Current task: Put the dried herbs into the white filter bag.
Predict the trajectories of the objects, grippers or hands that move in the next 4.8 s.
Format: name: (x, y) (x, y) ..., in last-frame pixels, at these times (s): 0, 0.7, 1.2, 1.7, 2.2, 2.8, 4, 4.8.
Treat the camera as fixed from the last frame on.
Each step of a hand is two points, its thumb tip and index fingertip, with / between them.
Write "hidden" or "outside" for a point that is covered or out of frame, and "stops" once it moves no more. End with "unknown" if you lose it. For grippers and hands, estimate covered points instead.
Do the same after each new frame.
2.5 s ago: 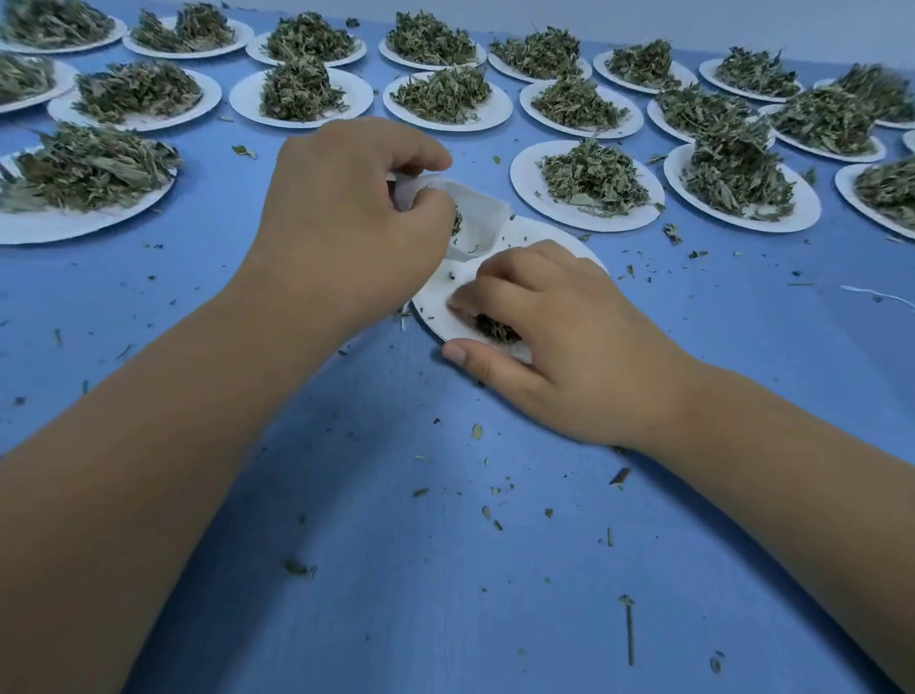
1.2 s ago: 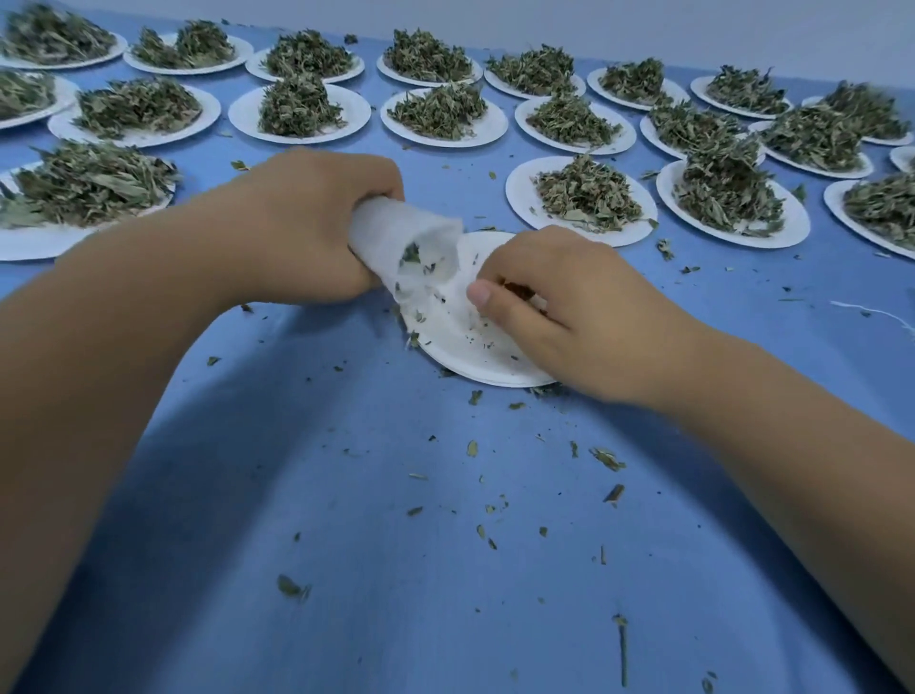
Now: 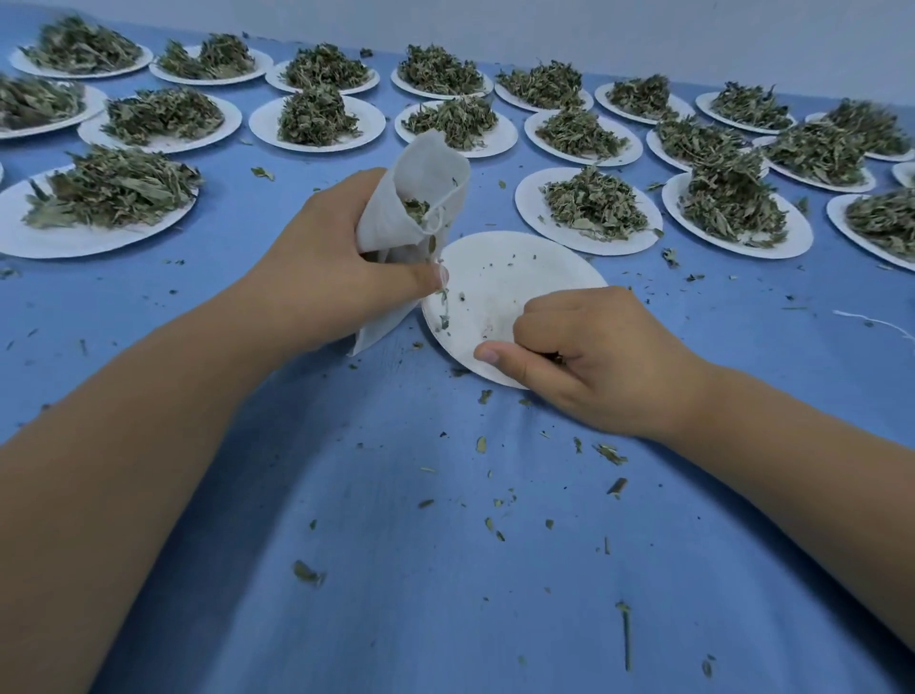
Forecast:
white filter bag: (407, 229) (425, 215) (405, 208) (378, 218) (365, 192) (356, 215) (345, 215) (331, 217)
handful of dried herbs: (550, 356) (513, 101) (444, 150) hidden hidden hidden hidden hidden
left hand: (445, 268)/(432, 218) (454, 238)/(403, 227) (432, 222)/(378, 236) (437, 195)/(410, 189) (405, 192)/(371, 159) (393, 174)/(390, 135) (382, 172)/(325, 82) (380, 164)/(334, 94)
right hand: (486, 324)/(558, 354) outside/(522, 41) outside/(466, 12) (453, 151)/(407, 177) (392, 197)/(397, 173) (444, 198)/(437, 179) (399, 99)/(401, 82) unknown

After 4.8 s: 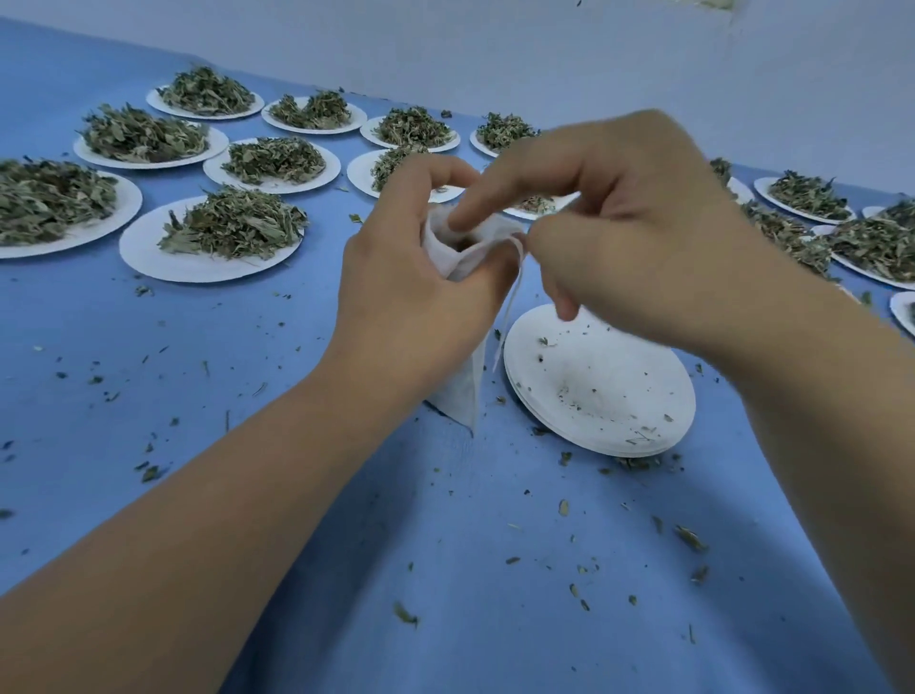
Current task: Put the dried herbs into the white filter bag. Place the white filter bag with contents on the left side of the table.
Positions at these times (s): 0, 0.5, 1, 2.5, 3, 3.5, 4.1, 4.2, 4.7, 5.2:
white filter bag: (465, 286) (388, 268) outside outside outside outside hidden hidden hidden hidden
paper plate of dried herbs: (50, 209) (50, 209) (50, 209) (63, 209) (57, 209) (67, 167) (572, 331) (586, 350) (608, 376) (601, 381)
left hand: (508, 243)/(479, 183) (395, 170)/(395, 145) outside outside outside outside (463, 284)/(471, 248) (478, 292)/(485, 260) (495, 317)/(504, 286) (825, 370)/(810, 374)

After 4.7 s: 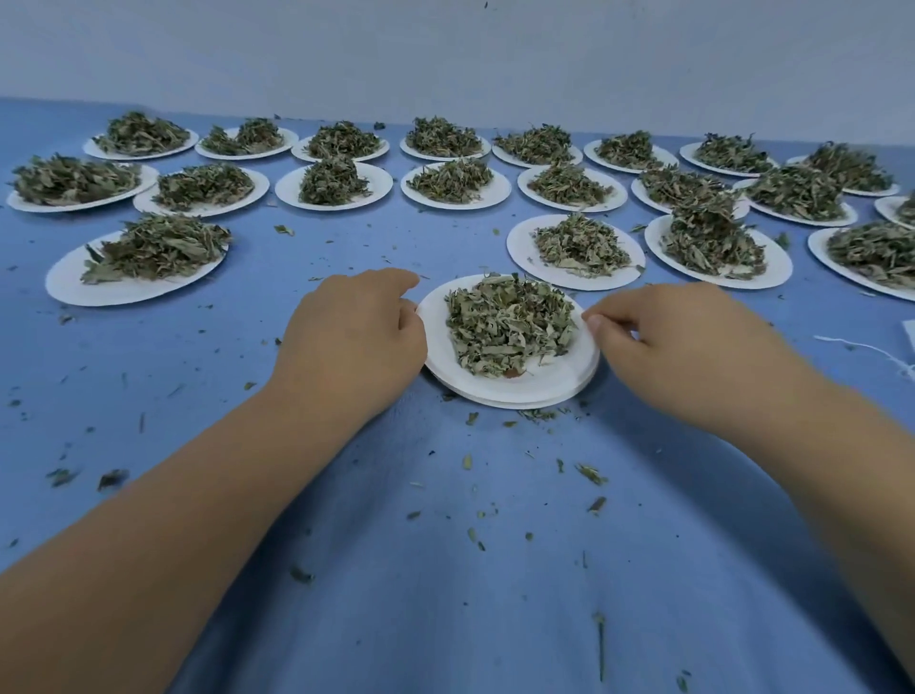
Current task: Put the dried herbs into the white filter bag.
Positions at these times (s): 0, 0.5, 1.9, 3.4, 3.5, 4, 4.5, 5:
white filter bag: hidden hidden (452, 240) (430, 242) (431, 243) (457, 274) (431, 274) (412, 271)
left hand: (397, 296)/(411, 269) (702, 300)/(697, 308) (443, 202)/(460, 222) (449, 288)/(445, 169) (443, 293)/(453, 171) (447, 304)/(467, 233) (420, 286)/(448, 205) (405, 280)/(412, 236)
right hand: (598, 309)/(601, 337) (871, 319)/(858, 296) (478, 213)/(476, 201) (452, 263)/(460, 260) (454, 273)/(459, 268) (464, 331)/(482, 327) (467, 323)/(435, 317) (500, 342)/(469, 290)

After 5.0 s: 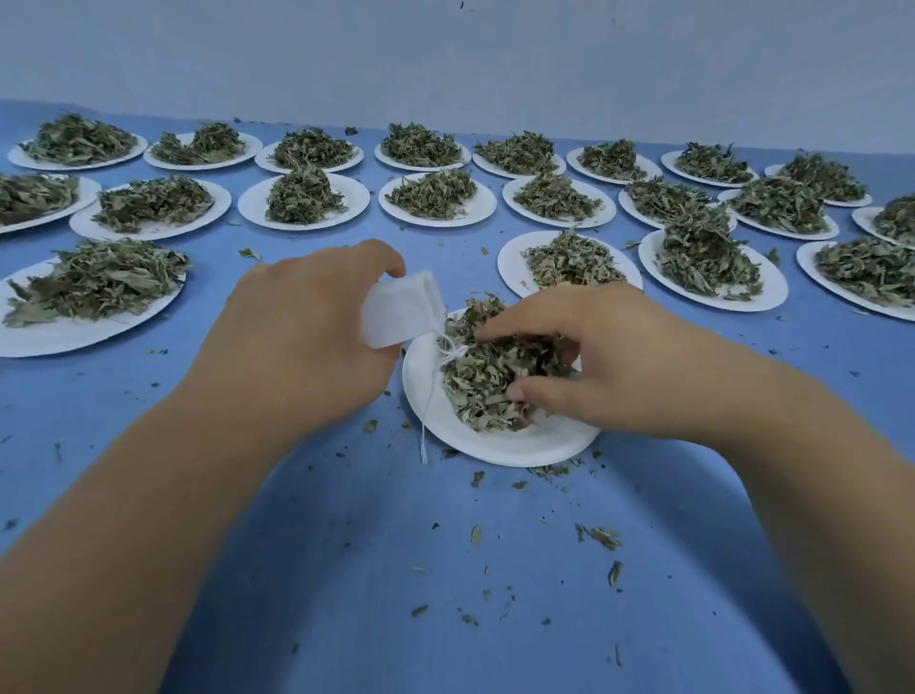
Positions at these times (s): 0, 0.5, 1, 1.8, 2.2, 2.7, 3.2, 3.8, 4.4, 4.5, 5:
white filter bag: (403, 309) (421, 314) (456, 321) (450, 328) (437, 318) (431, 325) (429, 324) (454, 338) (465, 340) (475, 345) (455, 334)
left hand: (396, 320)/(402, 270) (401, 321)/(419, 266) (435, 341)/(444, 286) (439, 346)/(460, 293) (434, 339)/(445, 289) (404, 328)/(427, 291) (397, 337)/(423, 298) (448, 345)/(453, 306) (454, 352)/(458, 333) (447, 350)/(452, 344) (447, 348)/(437, 335)
right hand: (506, 389)/(468, 330) (526, 298)/(526, 279) (471, 315)/(486, 289) (465, 327)/(493, 319) (521, 279)/(507, 235) (503, 362)/(492, 351) (508, 359)/(486, 335) (487, 355)/(480, 348) (489, 354)/(493, 334) (479, 344)/(495, 323) (491, 329)/(469, 304)

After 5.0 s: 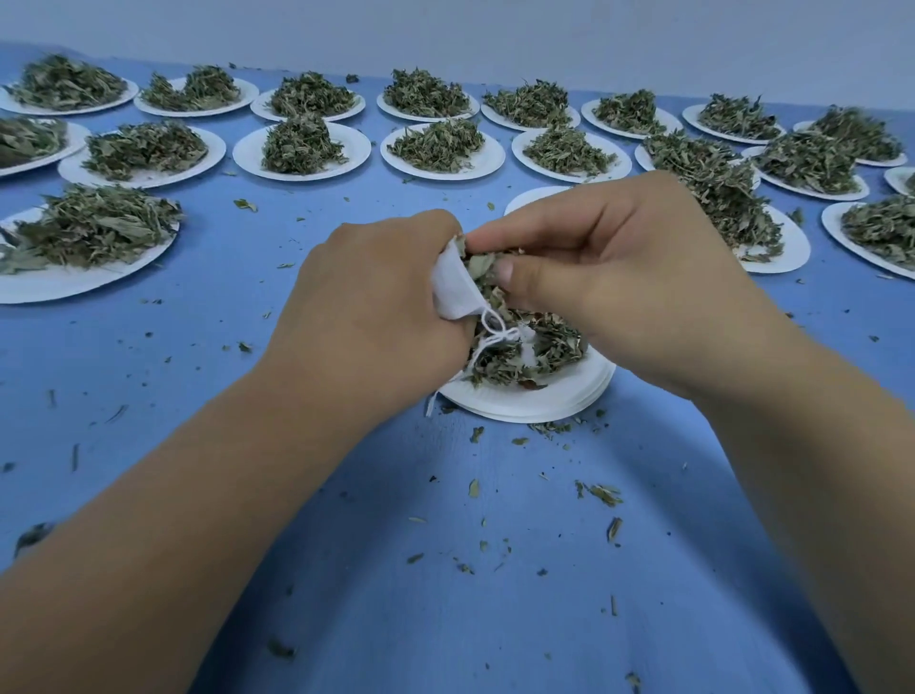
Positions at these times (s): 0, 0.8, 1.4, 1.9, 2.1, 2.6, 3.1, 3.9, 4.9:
white filter bag: (456, 283) (449, 280) (454, 290) (444, 282) (456, 301) (449, 298) (414, 284) (438, 298) (397, 291)
left hand: (447, 298)/(438, 285) (454, 293)/(442, 283) (437, 301)/(438, 284) (447, 280)/(438, 276) (451, 311)/(459, 291) (471, 331)/(499, 249) (463, 353)/(442, 252) (445, 318)/(456, 278) (413, 318)/(416, 270)
right hand: (494, 278)/(472, 248) (478, 301)/(451, 277) (474, 297)/(452, 292) (544, 326)/(428, 300) (528, 360)/(456, 360) (504, 329)/(464, 340) (512, 303)/(438, 302) (491, 362)/(444, 364) (445, 354)/(448, 267)

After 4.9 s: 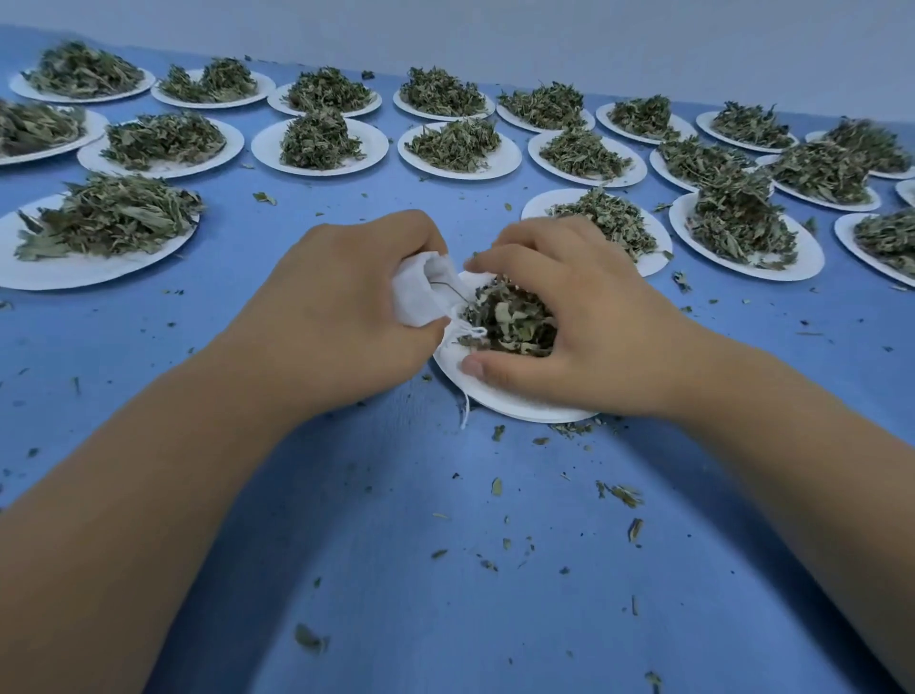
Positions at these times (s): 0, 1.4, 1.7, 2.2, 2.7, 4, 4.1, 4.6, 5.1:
white filter bag: (425, 289) (480, 286) (474, 284) (474, 286) (483, 306) (525, 281) (523, 278) (525, 267) (503, 263)
clump of dried herbs: (512, 315) (541, 252) (550, 237) (501, 268) (510, 279) (524, 277) (528, 274) (526, 260) (506, 260)
left hand: (440, 316)/(443, 268) (483, 305)/(485, 253) (476, 300)/(472, 251) (482, 303)/(474, 256) (465, 317)/(482, 271) (506, 340)/(526, 223) (542, 347)/(548, 213) (533, 287)/(514, 240) (501, 279)/(473, 255)
right hand: (469, 353)/(471, 266) (506, 264)/(529, 233) (486, 237)/(525, 243) (510, 267)/(496, 246) (486, 302)/(496, 283) (517, 285)/(500, 249) (521, 279)/(520, 252) (518, 275)/(528, 260) (544, 296)/(509, 251)

